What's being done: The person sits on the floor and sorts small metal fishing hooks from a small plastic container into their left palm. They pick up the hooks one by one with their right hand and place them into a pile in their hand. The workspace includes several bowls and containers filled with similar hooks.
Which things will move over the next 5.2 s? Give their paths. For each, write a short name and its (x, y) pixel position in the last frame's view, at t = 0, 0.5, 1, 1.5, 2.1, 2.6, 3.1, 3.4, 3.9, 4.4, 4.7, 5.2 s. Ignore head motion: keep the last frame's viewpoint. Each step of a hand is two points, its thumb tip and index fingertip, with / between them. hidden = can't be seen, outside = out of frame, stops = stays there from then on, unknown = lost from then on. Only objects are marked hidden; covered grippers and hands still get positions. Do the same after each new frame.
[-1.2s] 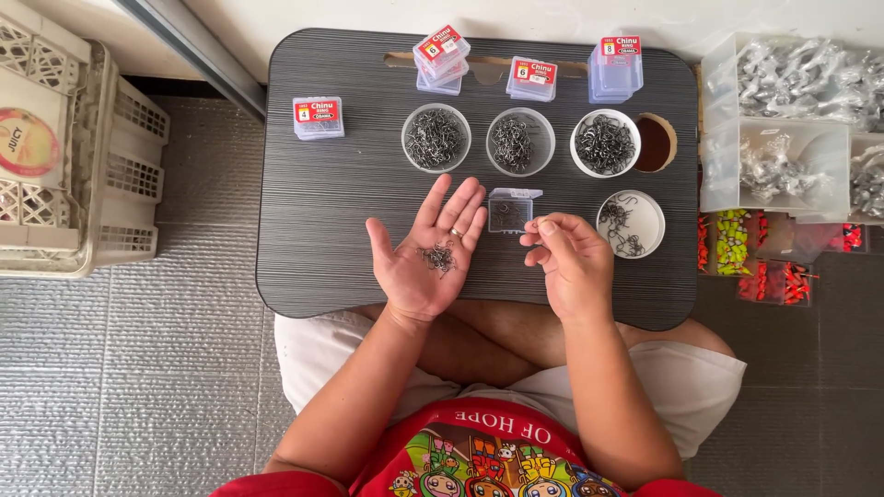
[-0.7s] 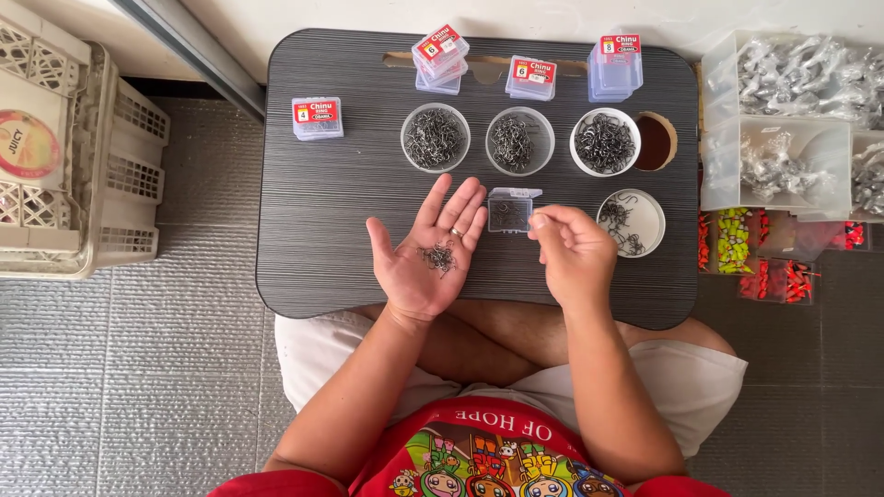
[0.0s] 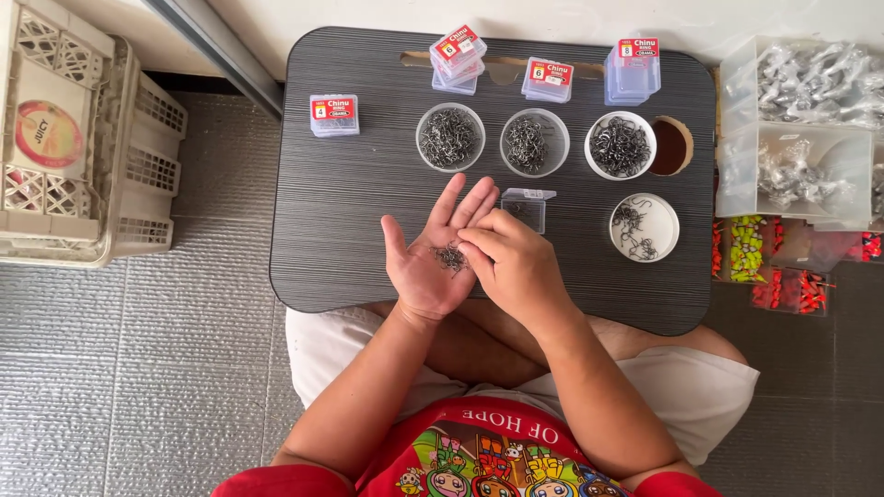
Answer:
right hand: (462, 243)/(456, 236) (472, 242)/(466, 241) (534, 229)/(524, 225) (517, 232)/(515, 218) (462, 242)/(450, 242) (533, 231)/(527, 221) (535, 223)/(543, 207) (478, 254)/(468, 242) (464, 253)/(461, 245) (549, 228)/(544, 219) (555, 225)/(549, 215) (467, 262)/(462, 251)

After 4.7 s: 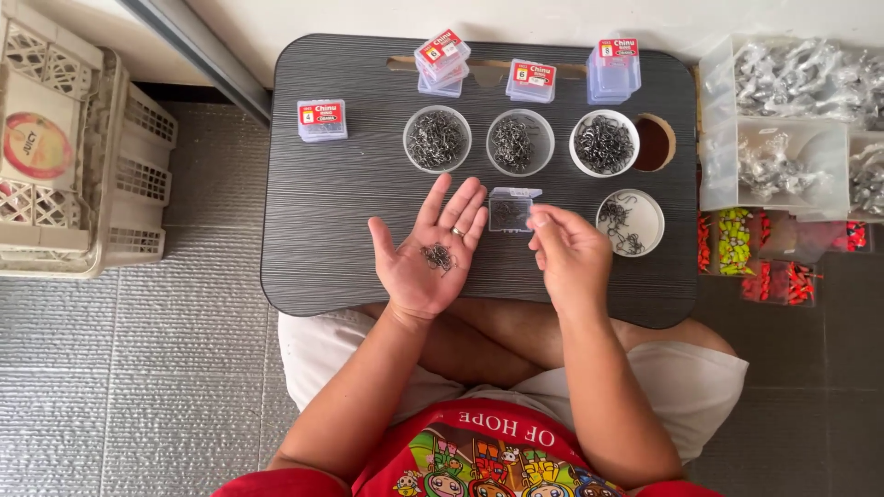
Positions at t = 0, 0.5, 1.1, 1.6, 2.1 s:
right hand: (540, 220)/(535, 210) (453, 259)/(448, 248) (457, 268)/(454, 264) (456, 257)/(454, 255) (469, 253)/(465, 248)

